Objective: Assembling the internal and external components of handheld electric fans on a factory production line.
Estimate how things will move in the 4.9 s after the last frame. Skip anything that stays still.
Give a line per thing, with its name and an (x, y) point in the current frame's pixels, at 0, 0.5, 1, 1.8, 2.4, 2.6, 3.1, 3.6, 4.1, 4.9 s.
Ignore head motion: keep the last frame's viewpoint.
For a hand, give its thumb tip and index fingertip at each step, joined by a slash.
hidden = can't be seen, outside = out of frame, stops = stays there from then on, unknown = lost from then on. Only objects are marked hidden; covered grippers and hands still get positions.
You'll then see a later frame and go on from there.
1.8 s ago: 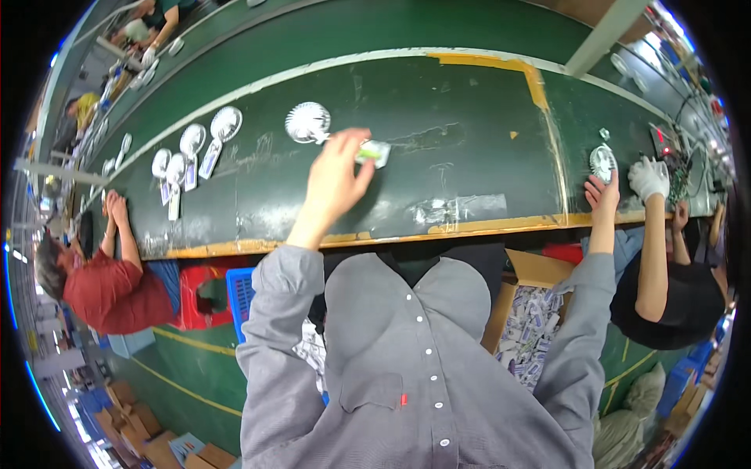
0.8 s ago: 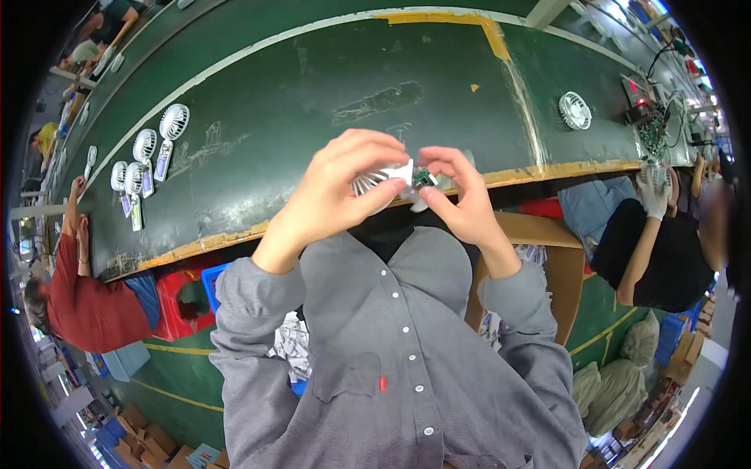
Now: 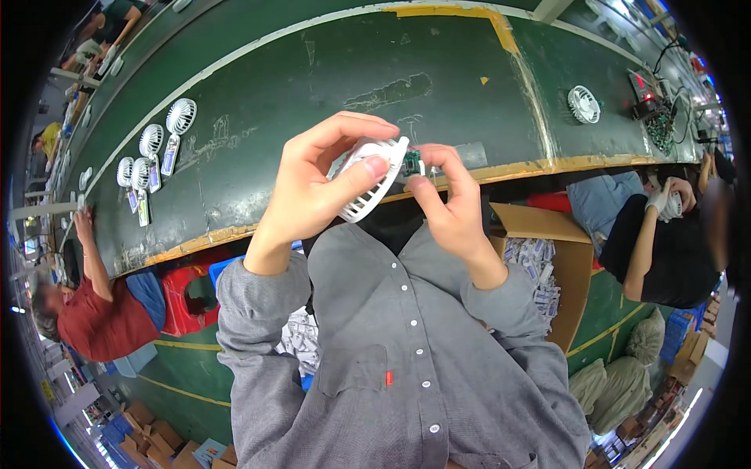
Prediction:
white fan head with circuit board: (371, 179) (438, 229) (454, 249) (400, 192) (561, 135) (591, 101) stops
white fan head with circuit board: hidden hidden hidden hidden (165, 208) (165, 208) (238, 157) (329, 113) (410, 87) (465, 199)
white fan head with circuit board: (181, 116) (181, 116) (181, 116) (181, 116) (181, 116) (181, 116) (206, 114) (317, 80) (300, 90) (300, 90)
white fan handle with purple battery: (170, 155) (170, 155) (170, 155) (170, 155) (170, 155) (170, 155) (200, 162) (288, 128) (283, 139) (283, 139)
white fan head with circuit board: (140, 174) (140, 174) (140, 174) (140, 174) (140, 174) (140, 174) (176, 152) (266, 97) (253, 136) (253, 136)
white fan handle with green battery: (143, 209) (143, 209) (143, 209) (143, 209) (143, 209) (151, 201) (173, 182) (201, 161) (217, 148) (217, 148)
white fan head with circuit board: (151, 140) (151, 140) (151, 140) (151, 140) (151, 140) (151, 140) (168, 128) (267, 64) (300, 51) (300, 51)
white handheld fan with purple battery: (127, 181) (127, 181) (127, 181) (127, 181) (127, 181) (127, 181) (145, 163) (222, 97) (249, 77) (249, 77)
left hand: (382, 165)/(391, 133) (421, 208)/(443, 180) (424, 228)/(434, 217) (312, 139)/(308, 116) (314, 105)/(272, 74) (194, 148)/(164, 148) (174, 170)/(153, 167) (264, 116)/(230, 111) (390, 120)/(391, 60) (431, 226)/(397, 162)
right hand: (411, 181)/(415, 165) (444, 201)/(431, 203) (448, 220)/(451, 222) (506, 270)/(524, 248) (586, 156)/(575, 145) (591, 119)/(591, 117) (532, 125)/(541, 109) (430, 231)/(439, 209) (430, 252)/(443, 227) (534, 229)/(503, 212)

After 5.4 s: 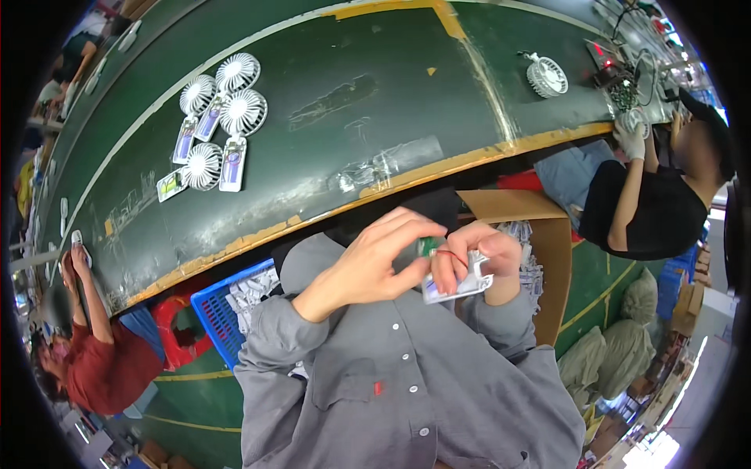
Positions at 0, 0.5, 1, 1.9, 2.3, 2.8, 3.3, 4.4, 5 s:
white fan head with circuit board: (411, 218) (416, 223) (404, 247) (467, 163) (579, 72) (557, 73) stops
white fan handle with purple battery: (458, 279) (441, 294) (469, 302) hidden hidden hidden hidden hidden hidden
white fan head with circuit board: (243, 113) (243, 113) (243, 113) (243, 113) (248, 112) (319, 120) (358, 161) (386, 177) (425, 215)
white fan handle with purple battery: (232, 164) (232, 164) (232, 164) (232, 164) (277, 137) (368, 95) (429, 236) (481, 280) (477, 270)
left hand: (419, 261)/(439, 233) (423, 278)/(445, 252) (460, 282)/(468, 276) (441, 197)/(443, 173) (274, 130)/(237, 96) (352, 156)/(285, 71) (377, 234)/(322, 105) (340, 140)/(376, 179) (473, 238)/(498, 218)
right hand: (489, 248)/(463, 277) (448, 262)/(439, 271) (479, 281)/(468, 291) (445, 238)/(459, 217) (572, 89)/(575, 86) (433, 168)/(464, 115) (430, 265)/(423, 244) (524, 230)/(504, 241) (479, 215)/(471, 217)

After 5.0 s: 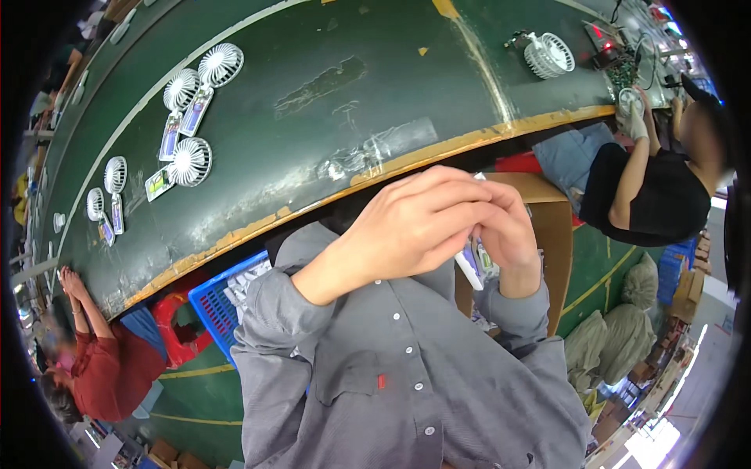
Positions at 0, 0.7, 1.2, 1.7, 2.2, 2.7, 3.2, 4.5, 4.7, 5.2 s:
white fan head with circuit board: (415, 205) (454, 249) (412, 193) (550, 79) (559, 39) (565, 45) stops
white fan handle with purple battery: (473, 260) (519, 290) hidden hidden hidden hidden hidden hidden hidden hidden
white fan head with circuit board: (191, 162) (191, 162) (191, 162) (182, 174) (257, 149) (356, 109) (412, 139) (360, 198) (420, 196) (445, 300)
white fan handle with green battery: (160, 182) (160, 182) (160, 182) (146, 198) (190, 202) (282, 210) (445, 231) (470, 259) (451, 267) hidden
left hand: (467, 226)/(494, 204) (409, 202)/(414, 196) (471, 231)/(489, 225) (196, 193)/(161, 159) (273, 168)/(233, 130) (380, 150)/(325, 68) (375, 86)/(377, 132) (429, 234)/(445, 196) (410, 233)/(432, 219) (435, 251)/(441, 243)
right hand: (474, 201)/(466, 203) (551, 285)/(544, 290) (449, 251)/(464, 208) (557, 89)/(558, 78) (564, 50)/(566, 44) (418, 158)/(430, 99) (454, 200)/(407, 205) (512, 216)/(497, 227) (456, 238)/(455, 221) (492, 278)/(493, 277)

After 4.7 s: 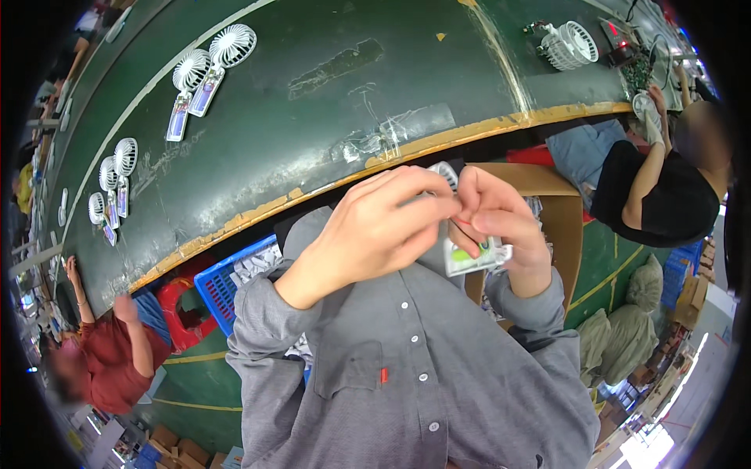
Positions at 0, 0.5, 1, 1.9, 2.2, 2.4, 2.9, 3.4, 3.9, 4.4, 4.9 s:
white fan head with circuit board: (442, 178) (464, 286) (436, 136) (517, 52) (510, 49) stops
white fan head with circuit board: (232, 45) (232, 45) (232, 45) (252, 40) (302, 26) (446, 49) (332, 139) (379, 168) (429, 202) (334, 192) (367, 220)
white fan handle with purple battery: (207, 90) (207, 90) (207, 90) (362, 59) (438, 62) (488, 71) (553, 165) (517, 181) (513, 217) (422, 276) (477, 302)
left hand: (428, 218)/(453, 203) (455, 236)/(462, 228) (415, 93)/(424, 65) (259, 57)/(232, 24) (302, 56)/outside (421, 114)/outside (346, 169)/(306, 106) (442, 203)/(452, 163) (425, 219)/(434, 194) (398, 234)/(420, 219) (456, 272)/(469, 265)
right hand: (476, 224)/(475, 207) (510, 267)/(510, 266) (485, 225)/(510, 201) (521, 88)/(524, 71) (423, 161)/(439, 127) (440, 135)/(502, 83) (517, 172)/(513, 158) (478, 205)/(488, 182) (463, 219)/(482, 194) (408, 249)/(405, 252) (473, 291)/(481, 289)

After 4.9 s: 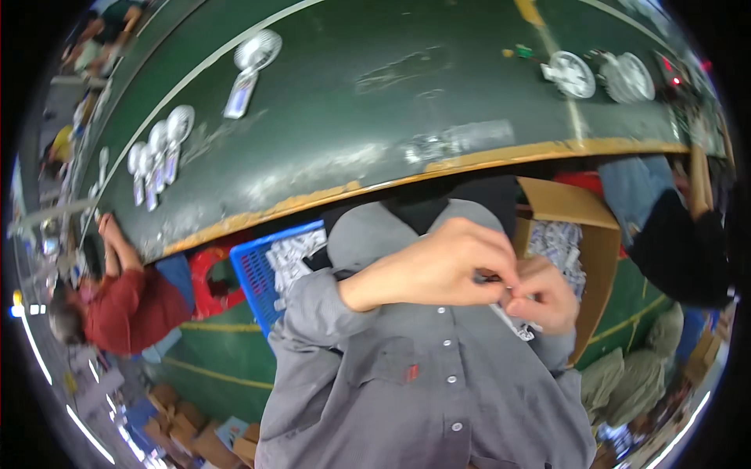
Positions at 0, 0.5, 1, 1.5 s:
white fan head with circuit board: (427, 225) (456, 262) (457, 209) (444, 206)
white fan handle with purple battery: (514, 319) (532, 384) hidden hidden
left hand: (498, 287)/(511, 283) (466, 199)/(469, 181) (402, 154)/(408, 121) (391, 109)/(391, 85)
right hand: (509, 307)/(517, 307) (568, 361)/(559, 363) (532, 251)/(534, 226) (533, 190)/(509, 188)

